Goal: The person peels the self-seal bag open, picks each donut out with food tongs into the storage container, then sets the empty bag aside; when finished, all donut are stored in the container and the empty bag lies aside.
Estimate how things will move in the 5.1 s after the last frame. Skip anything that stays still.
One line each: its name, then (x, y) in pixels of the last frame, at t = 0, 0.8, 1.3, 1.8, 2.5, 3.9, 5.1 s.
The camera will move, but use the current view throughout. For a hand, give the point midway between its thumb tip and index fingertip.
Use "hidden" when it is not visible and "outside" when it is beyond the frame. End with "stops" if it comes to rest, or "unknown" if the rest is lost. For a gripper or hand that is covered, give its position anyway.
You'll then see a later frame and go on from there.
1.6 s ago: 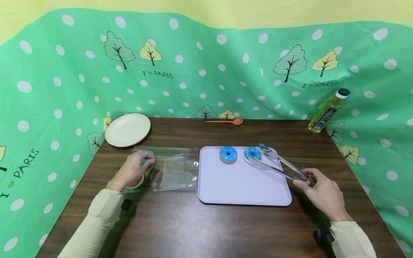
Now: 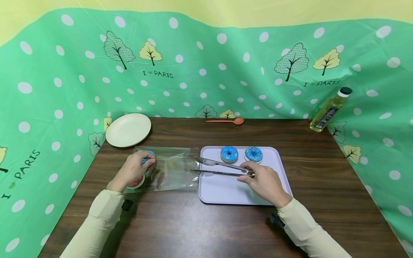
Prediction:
metal food tongs: (222, 168) (203, 164) (183, 165) (173, 164) (168, 160) (184, 161) (227, 167)
blue sprinkled donut: (148, 157) (148, 157) (148, 157) (148, 157) (148, 156) (165, 161) (202, 163)
right hand: (246, 174) (223, 168) (205, 166) (195, 161) (190, 161) (207, 164) (252, 174)

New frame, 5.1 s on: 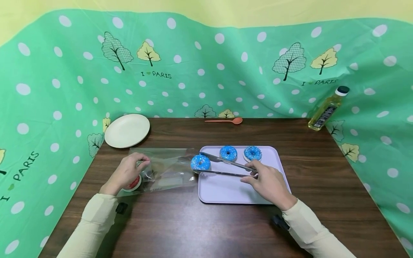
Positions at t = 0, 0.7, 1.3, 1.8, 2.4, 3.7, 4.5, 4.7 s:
metal food tongs: (226, 167) (246, 175) (256, 180) (259, 181) (259, 179) (207, 167) (179, 167) (174, 168)
blue sprinkled donut: (201, 163) (217, 170) (227, 177) stops
right hand: (251, 174) (271, 183) (281, 188) (284, 189) (282, 185) (229, 170) (202, 166) (197, 167)

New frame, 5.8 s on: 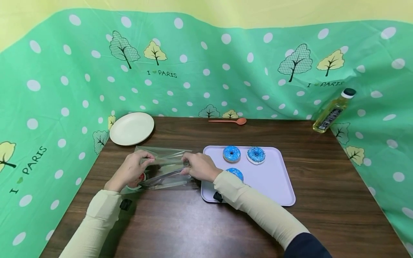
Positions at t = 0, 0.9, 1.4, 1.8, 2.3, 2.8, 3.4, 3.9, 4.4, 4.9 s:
metal food tongs: (165, 168) (179, 167) (176, 168) (184, 166) (204, 165) (226, 166) (256, 171) (280, 177) (288, 183) (292, 187)
red sprinkled donut: (137, 179) (150, 174) (153, 172) (162, 170) (180, 167) (198, 164) (224, 163) (246, 164) (254, 172) (259, 176)
right hand: (186, 168) (200, 166) (197, 167) (206, 166) (227, 168) (251, 170) (281, 178) (306, 185) (314, 194) (320, 198)

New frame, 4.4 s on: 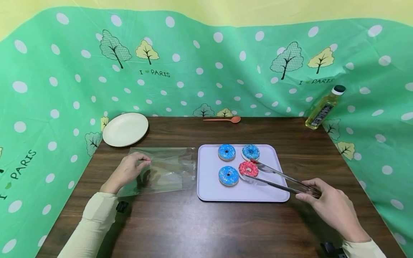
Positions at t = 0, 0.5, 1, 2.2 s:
metal food tongs: (282, 180) (286, 183) (291, 180) (302, 165)
left hand: (155, 163) (157, 165) (158, 167) (162, 169)
right hand: (307, 189) (313, 193) (318, 190) (324, 178)

